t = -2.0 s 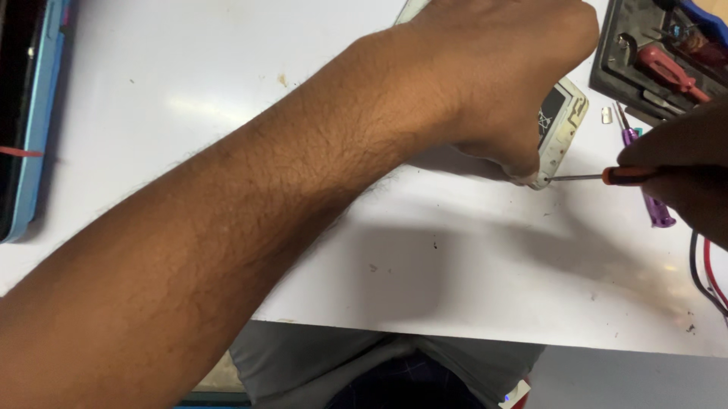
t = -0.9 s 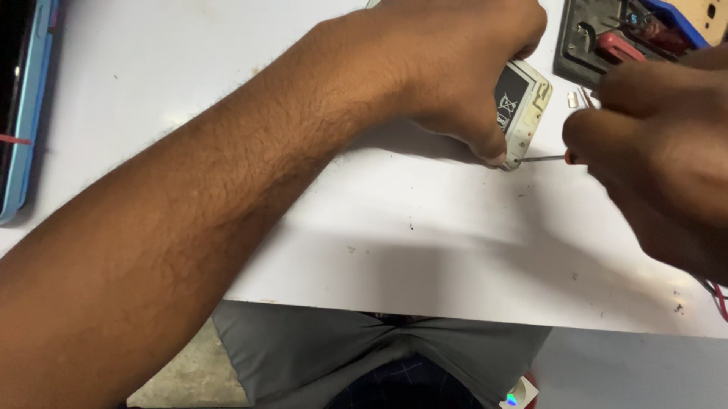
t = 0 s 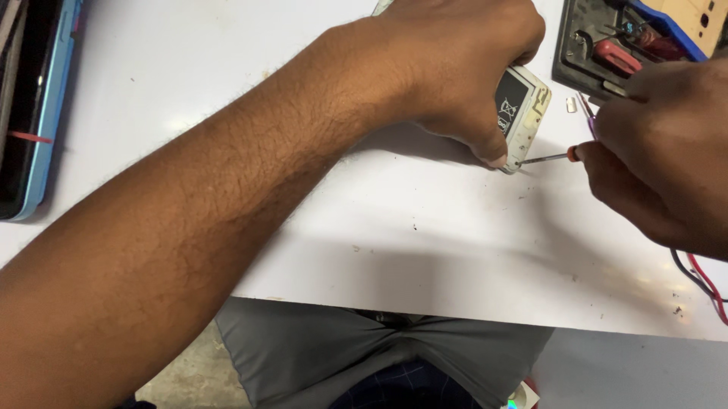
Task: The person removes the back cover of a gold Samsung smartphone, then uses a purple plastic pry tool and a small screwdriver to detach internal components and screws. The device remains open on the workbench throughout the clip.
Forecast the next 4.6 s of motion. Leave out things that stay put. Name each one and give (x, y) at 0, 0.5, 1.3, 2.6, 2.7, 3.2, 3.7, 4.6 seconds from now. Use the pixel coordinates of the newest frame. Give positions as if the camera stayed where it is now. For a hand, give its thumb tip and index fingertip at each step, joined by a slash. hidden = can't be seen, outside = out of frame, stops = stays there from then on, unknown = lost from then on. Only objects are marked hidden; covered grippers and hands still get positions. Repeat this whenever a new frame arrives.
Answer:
black and orange screwdriver: (597, 150) (598, 145) (592, 148) (574, 155) (559, 156) (640, 146) (646, 77) (655, 36)
white opened smartphone: (460, 70) (460, 71) (460, 71) (448, 77) (446, 77) (447, 80) (443, 54) (446, 24)
left hand: (485, 167)/(488, 93) (489, 170)/(489, 93) (486, 167)/(486, 93) (484, 178)/(496, 79) (482, 175)/(496, 81) (476, 174)/(500, 70) (471, 136)/(490, 32) (488, 94)/(518, 73)
right hand: (599, 159)/(638, 164) (597, 165)/(617, 149) (592, 153)/(622, 144) (600, 152)/(605, 135) (607, 151)/(575, 136) (609, 148)/(638, 115) (652, 68)/(665, 45) (706, 35)/(679, 2)

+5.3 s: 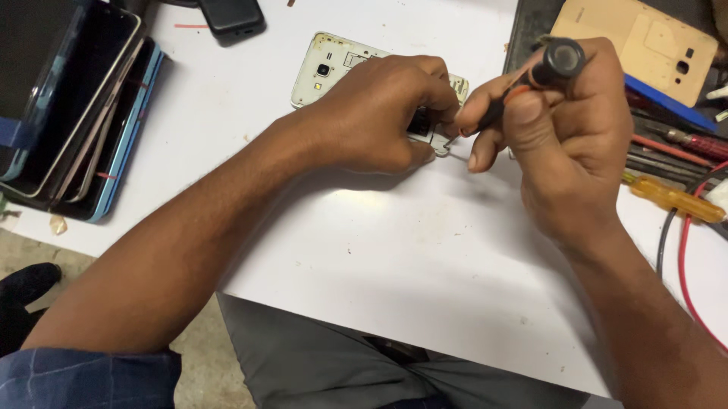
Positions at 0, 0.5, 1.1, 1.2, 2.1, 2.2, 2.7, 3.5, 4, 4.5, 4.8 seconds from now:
black and orange screwdriver: (508, 98) (506, 103) (489, 100) (492, 95) (487, 93) (486, 91) (482, 91) (483, 88) (491, 95) (494, 91) (500, 97)
left hand: (422, 152)/(440, 133) (419, 154)/(432, 131) (420, 154)/(437, 133) (427, 155)/(442, 130) (454, 149)/(455, 126) (459, 147)/(453, 131) (443, 149)/(445, 125) (445, 144)/(437, 134) (448, 147)/(447, 135) (446, 144)/(440, 139) (453, 150)/(436, 137)
right hand: (535, 93)/(519, 87) (496, 106)/(504, 89) (482, 109)/(485, 91) (489, 103)/(473, 88) (487, 96)/(481, 82) (491, 98)/(475, 81) (486, 95)/(483, 85) (482, 112)/(479, 51) (491, 107)/(490, 46) (507, 91)/(516, 39) (480, 100)/(503, 52)

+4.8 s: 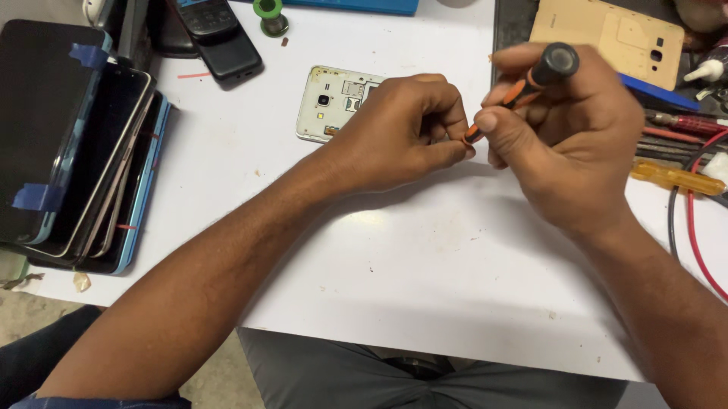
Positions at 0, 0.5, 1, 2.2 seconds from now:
left hand: (465, 156)/(447, 146) (461, 154)/(448, 147) (458, 154)/(449, 148) (429, 153)/(422, 157)
right hand: (489, 105)/(507, 59) (494, 98)/(499, 60) (487, 111)/(493, 61) (489, 91)/(511, 78)

